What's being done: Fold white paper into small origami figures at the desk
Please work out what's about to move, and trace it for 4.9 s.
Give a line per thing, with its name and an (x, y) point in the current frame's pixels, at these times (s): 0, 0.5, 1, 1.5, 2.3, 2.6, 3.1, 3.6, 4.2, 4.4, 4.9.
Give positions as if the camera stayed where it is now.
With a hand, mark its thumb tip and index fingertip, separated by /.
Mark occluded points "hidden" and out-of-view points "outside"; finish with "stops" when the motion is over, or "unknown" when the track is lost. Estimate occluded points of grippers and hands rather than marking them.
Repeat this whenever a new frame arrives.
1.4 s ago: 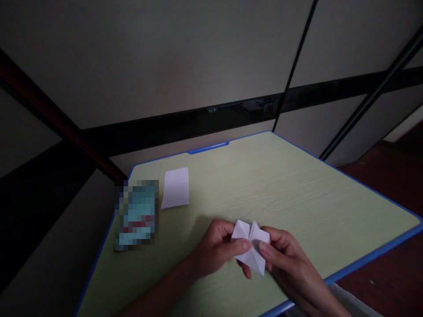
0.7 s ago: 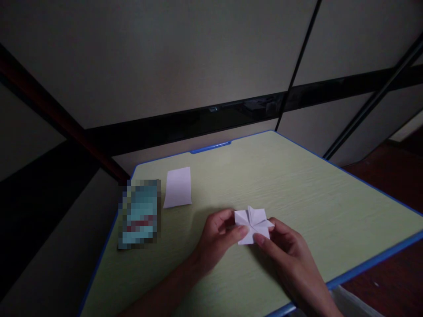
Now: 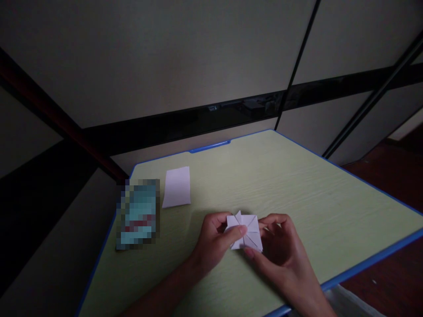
folded white origami paper: (245, 232) (247, 237) (246, 237) (246, 238) (244, 236) (245, 237) (245, 240) (241, 240) (241, 243) (241, 240) (245, 240)
left hand: (247, 229)/(245, 232) (253, 237)/(251, 242) (250, 234)/(247, 242) (251, 234)/(248, 243) (249, 232)/(247, 239) (250, 233)/(249, 243) (250, 237)/(246, 245) (246, 237)/(243, 243) (245, 240)/(240, 247) (246, 237)/(241, 247) (250, 236)/(247, 247)
right hand: (249, 243)/(264, 226) (259, 234)/(270, 232) (262, 235)/(264, 233) (259, 235)/(261, 234) (256, 239)/(254, 239) (251, 240)/(249, 243) (254, 240)/(251, 237) (252, 246)/(249, 237) (252, 244)/(247, 243) (250, 238)/(249, 244) (251, 230)/(252, 239)

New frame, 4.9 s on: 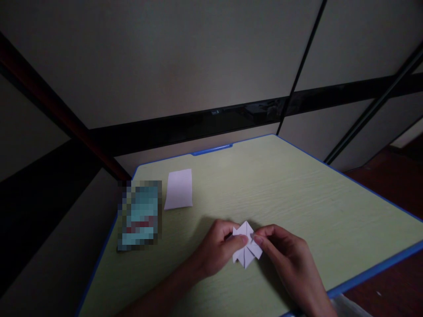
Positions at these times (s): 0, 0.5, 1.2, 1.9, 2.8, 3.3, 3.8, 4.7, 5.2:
folded white origami paper: (247, 244) (244, 241) (244, 241) (244, 243) (249, 249) (251, 252) (251, 252) (253, 253) (251, 257)
left hand: (252, 240)/(249, 252) (254, 239)/(248, 249) (258, 249)/(248, 250) (255, 252)/(246, 250) (254, 246)/(252, 251) (254, 249)/(252, 256) (254, 247)/(252, 258) (255, 246)/(254, 254) (257, 251)/(252, 258)
right hand: (253, 235)/(254, 244) (255, 235)/(254, 240) (255, 235)/(256, 243) (255, 235)/(255, 244) (256, 236)/(258, 244) (256, 236)/(258, 246) (255, 234)/(258, 245) (258, 232)/(259, 239) (254, 243)/(263, 260)

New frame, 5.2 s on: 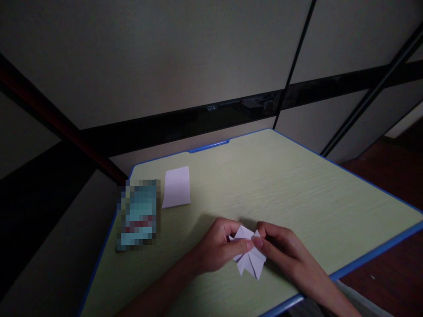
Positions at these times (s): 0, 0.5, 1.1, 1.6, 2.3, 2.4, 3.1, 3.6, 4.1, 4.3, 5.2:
folded white origami paper: (250, 251) (253, 254) (248, 255) (249, 245) (249, 242) (246, 235) (244, 233) (244, 228) (245, 227) (244, 227) (244, 232)
left hand: (255, 245)/(251, 251) (256, 249)/(249, 253) (253, 247)/(248, 252) (250, 244)/(249, 247) (257, 238)/(255, 244) (253, 232)/(253, 237) (245, 223)/(245, 234) (254, 233)/(254, 237) (253, 232)/(256, 235) (250, 233)/(255, 236) (245, 224)/(251, 237)
right hand: (252, 237)/(262, 253) (255, 237)/(268, 260) (253, 235)/(262, 258) (256, 228)/(266, 251) (260, 224)/(265, 250) (264, 223)/(264, 234) (254, 233)/(257, 235) (257, 231)/(257, 234) (260, 235)/(253, 234) (260, 236)/(252, 238) (260, 239)/(252, 242)

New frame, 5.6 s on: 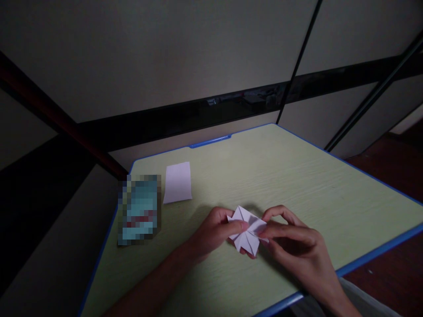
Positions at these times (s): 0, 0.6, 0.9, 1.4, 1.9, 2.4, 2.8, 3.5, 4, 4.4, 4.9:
left hand: (252, 227)/(254, 238) (256, 229)/(256, 238) (258, 227)/(258, 235) (260, 225)/(259, 233) (260, 226)/(262, 234) (260, 232)/(260, 240) (260, 234)/(258, 242) (259, 235)/(260, 247) (257, 237)/(259, 245) (254, 231)/(254, 238) (256, 238)/(252, 239)
right hand: (262, 236)/(255, 240) (266, 232)/(263, 236) (265, 228)/(268, 244) (264, 228)/(268, 243) (263, 230)/(270, 244) (251, 239)/(265, 245) (257, 238)/(266, 250) (258, 238)/(268, 250) (258, 238)/(265, 254) (267, 231)/(262, 244) (252, 238)/(265, 250)

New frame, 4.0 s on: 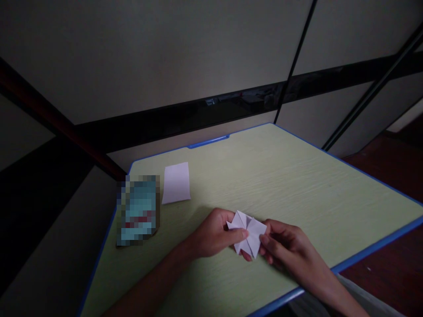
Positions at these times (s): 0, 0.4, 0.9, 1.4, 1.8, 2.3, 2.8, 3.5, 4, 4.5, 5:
folded white origami paper: (247, 234) (243, 228) (246, 233) (243, 236) (248, 228) (251, 226) (251, 224) (247, 222) (246, 217) (251, 221) (251, 221)
left hand: (254, 236)/(256, 244) (251, 230)/(251, 237) (253, 237)/(249, 238) (249, 225)/(245, 230) (248, 225)/(252, 229) (239, 235)/(254, 235) (236, 233)/(252, 237) (240, 231)/(252, 239) (244, 237)/(255, 235) stops
right hand: (254, 237)/(262, 253) (264, 230)/(259, 243) (249, 237)/(262, 248) (248, 237)/(264, 252) (259, 231)/(255, 237) (267, 243)/(253, 237) (260, 239)/(254, 242) (253, 224)/(251, 229) (253, 221)/(253, 230) (259, 225)/(261, 234) (260, 222)/(258, 232)

